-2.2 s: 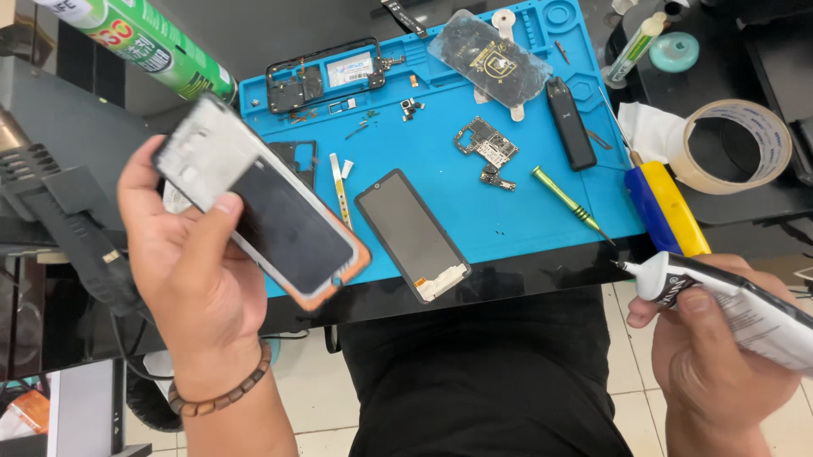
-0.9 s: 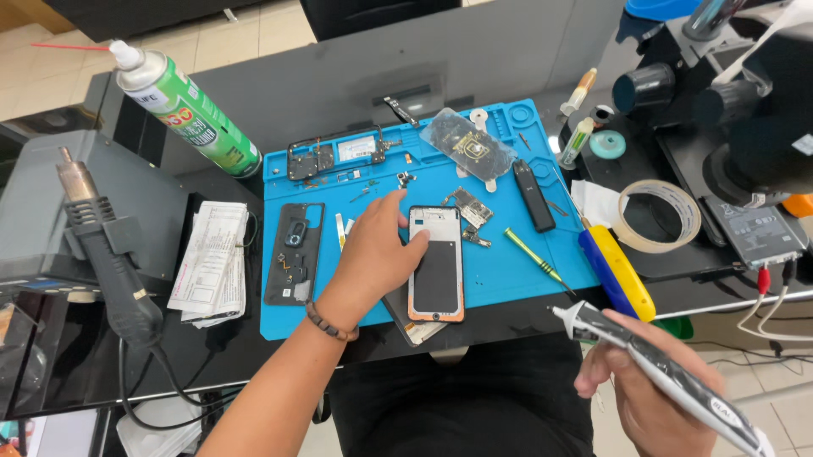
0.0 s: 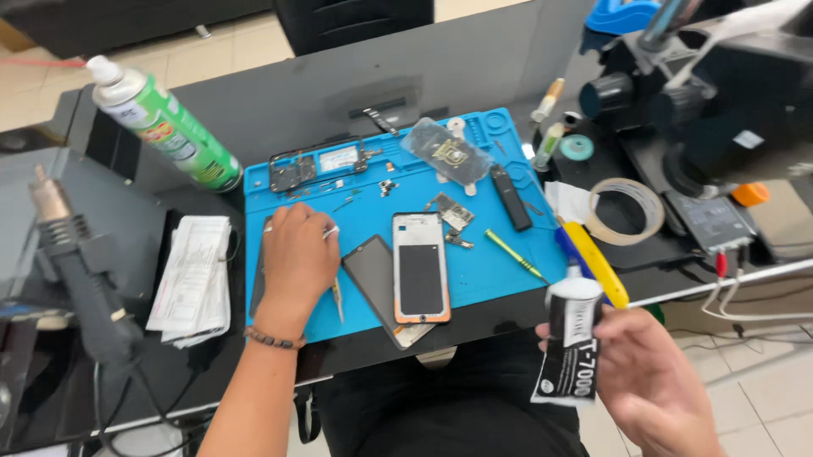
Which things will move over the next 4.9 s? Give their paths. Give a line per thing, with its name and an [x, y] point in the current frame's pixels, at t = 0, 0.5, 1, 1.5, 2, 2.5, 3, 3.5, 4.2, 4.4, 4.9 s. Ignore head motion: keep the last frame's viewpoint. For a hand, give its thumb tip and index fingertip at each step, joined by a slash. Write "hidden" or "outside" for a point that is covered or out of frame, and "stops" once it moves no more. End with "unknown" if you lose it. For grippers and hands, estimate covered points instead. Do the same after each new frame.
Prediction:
T-7000 glue tube: [570, 340] [581, 379] [571, 387] [568, 394] [564, 392] [552, 398] [554, 395] [555, 396] [558, 425] [607, 325] [599, 177]
small white glue cap: [330, 232] [509, 353] [510, 357] [513, 365] [508, 364] [502, 373] [510, 374] [520, 371] [513, 384] [574, 281] [573, 155]
left hand: [333, 231]/[330, 231] [518, 356]/[523, 346] [522, 354]/[523, 357] [525, 360]/[527, 365] [525, 360]/[524, 366] [533, 370]/[493, 391] [540, 372]/[515, 381] [529, 359]/[501, 370] [526, 385]/[533, 370] [451, 341]/[433, 300] [465, 332]/[393, 278]
right hand: [606, 402]/[597, 339] [547, 394]/[560, 338] [554, 413]/[553, 343] [554, 423]/[551, 350] [550, 422]/[547, 346] [528, 417]/[535, 347] [533, 412]/[535, 349] [531, 414]/[537, 346] [545, 405]/[511, 394] [581, 338]/[604, 270] [581, 201]/[613, 141]

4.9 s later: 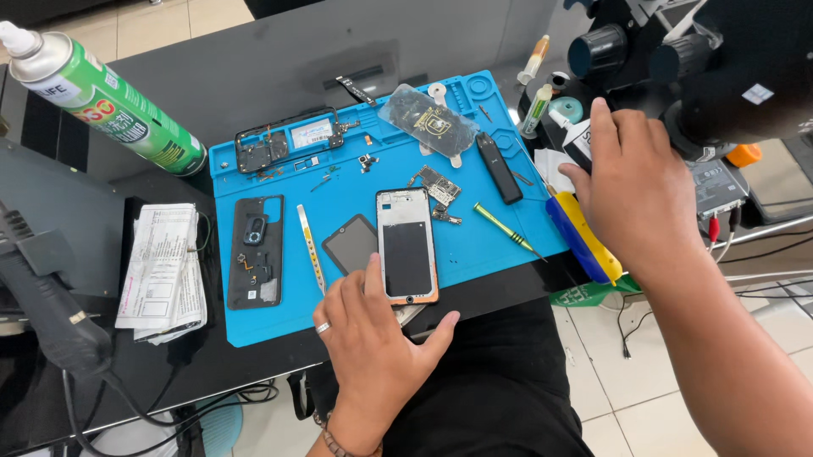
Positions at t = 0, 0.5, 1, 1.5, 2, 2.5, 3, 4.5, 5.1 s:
silver and orange phone frame: [406, 246] [406, 246] [398, 233] [368, 227] [359, 213] [251, 263] [244, 315] [273, 154] [306, 168]
black phone screen panel: [357, 250] [357, 250] [357, 250] [357, 250] [357, 250] [357, 250] [355, 280] [324, 50] [348, 47]
T-7000 glue tube: [587, 142] [580, 160] [609, 178] stops
small white glue cap: [559, 119] [539, 141] stops
left hand: [452, 312]/[373, 260] [457, 299]/[381, 249] [424, 283]/[363, 246] [393, 260]/[321, 206] [395, 236]/[326, 170] [219, 286]/[145, 245] [172, 346]/[161, 261] [204, 117]/[240, 71] [257, 129]/[290, 76]
right hand: [568, 169]/[602, 102] [562, 177]/[589, 117] [591, 238]/[616, 205] [597, 277]/[617, 249] [532, 301]/[543, 275] [377, 348]/[397, 265] [390, 321]/[393, 233] [362, 57]/[340, 44] [341, 81]/[359, 42]

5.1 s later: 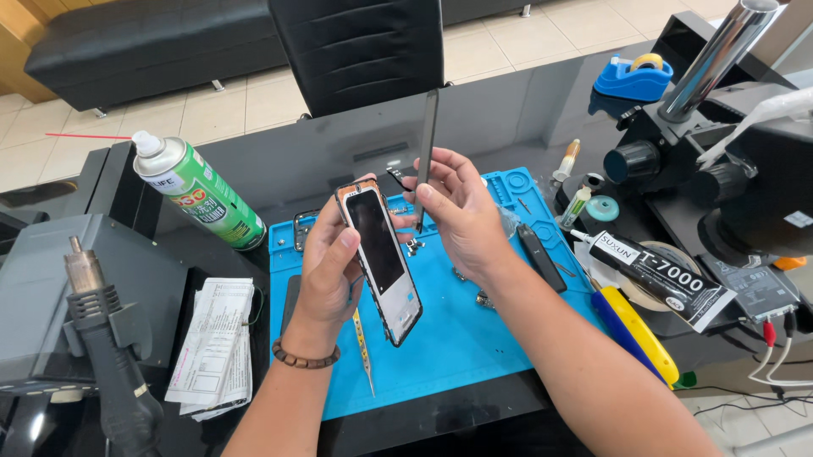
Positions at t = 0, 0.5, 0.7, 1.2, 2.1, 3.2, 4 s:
silver and orange phone frame: [380, 260] [387, 256] [390, 256] [361, 229] [350, 220] [354, 227] [356, 226]
black phone screen panel: [426, 160] [444, 149] [449, 150] [419, 173] [376, 202] [361, 217] [360, 219]
left hand: [354, 232]/[376, 183] [367, 228]/[378, 186] [368, 228]/[381, 187] [340, 209]/[341, 171] [334, 207]/[331, 167] [349, 216]/[337, 174] [357, 223]/[339, 171]
right hand: [417, 186]/[430, 152] [418, 191]/[469, 139] [419, 189]/[474, 137] [407, 207]/[440, 146] [375, 256]/[401, 167] [369, 271]/[379, 186] [366, 272]/[370, 196]

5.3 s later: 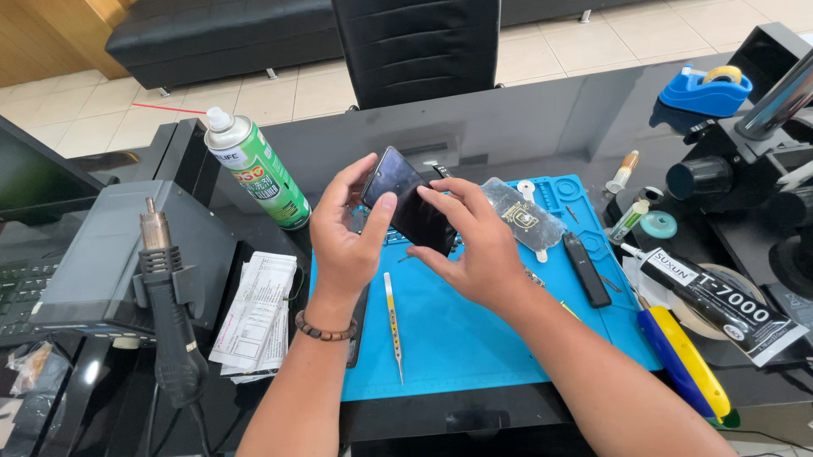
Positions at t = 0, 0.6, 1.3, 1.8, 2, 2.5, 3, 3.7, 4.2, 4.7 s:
silver and orange phone frame: [409, 206] [396, 195] [405, 199] [404, 201] [406, 203] [409, 205] [405, 203] [411, 201] [470, 311] outside
black phone screen panel: [414, 203] [395, 193] [405, 198] [404, 200] [406, 202] [409, 204] [405, 203] [411, 205] [470, 309] outside
left hand: [390, 195]/[371, 155] [353, 177]/[351, 165] [354, 176]/[354, 167] [346, 176]/[351, 173] [347, 177]/[352, 177] [350, 178]/[354, 171] [344, 179]/[353, 181] [343, 184]/[352, 180] [401, 350]/[396, 295] outside
right hand: [411, 249]/[420, 188] [442, 207]/[449, 187] [464, 190]/[455, 198] [469, 193]/[460, 202] [477, 195]/[467, 208] [480, 191]/[472, 208] [486, 190]/[466, 199] [470, 196]/[468, 203] [556, 286]/[537, 293] outside

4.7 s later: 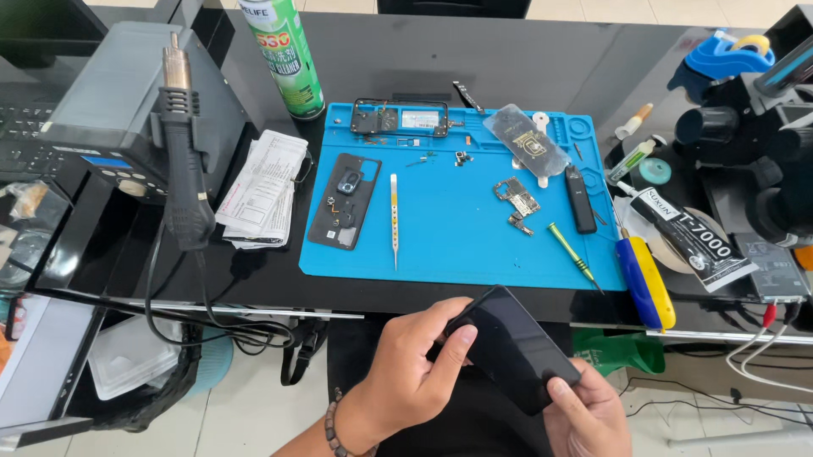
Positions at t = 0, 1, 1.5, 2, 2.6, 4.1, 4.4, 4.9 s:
silver and orange phone frame: [511, 350] [502, 334] [503, 329] [509, 337] [505, 361] [463, 318] [470, 319] [478, 294]
black phone screen panel: [511, 349] [502, 333] [503, 329] [506, 339] [501, 366] hidden hidden hidden
left hand: [469, 331]/[480, 312] [470, 323]/[462, 288] [467, 322]/[454, 280] [460, 317]/[461, 284] [458, 324]/[462, 322] [462, 325]/[463, 258] [498, 339]/[499, 297] [522, 352]/[502, 301]
right hand: [555, 381]/[551, 371] [559, 366]/[549, 363] [552, 359]/[534, 341] [550, 379]/[545, 372] [548, 400]/[543, 394] [522, 394]/[535, 372] [535, 386]/[533, 373] [533, 368]/[539, 363]

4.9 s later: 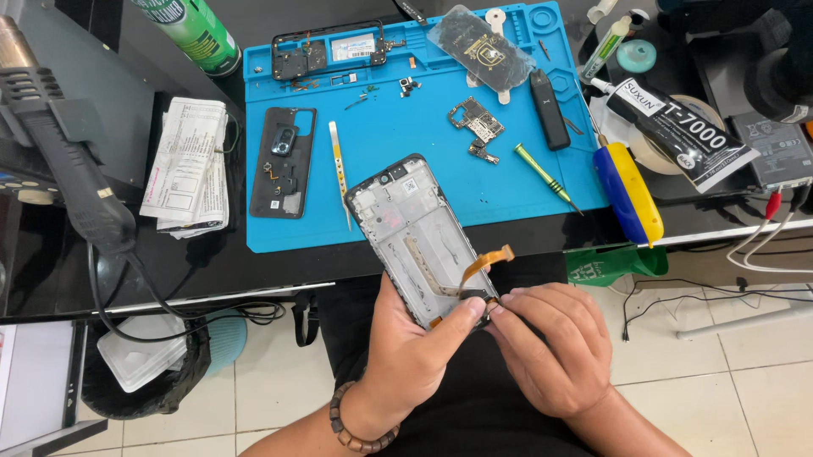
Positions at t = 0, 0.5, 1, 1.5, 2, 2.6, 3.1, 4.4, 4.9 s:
left hand: [476, 302]/[450, 249] [471, 297]/[455, 257] [475, 299]/[454, 260] [475, 297]/[447, 257] [471, 301]/[447, 259] [471, 301]/[450, 259] [477, 310]/[459, 263] [477, 308]/[388, 236] [467, 317]/[418, 224]
right hand: [491, 317]/[497, 311] [473, 334]/[487, 311] [487, 333]/[493, 312] [493, 321]/[487, 331] [515, 309]/[512, 314] [517, 305]/[510, 317] [507, 309]/[506, 307] [493, 308]/[507, 302] [504, 303]/[511, 300]

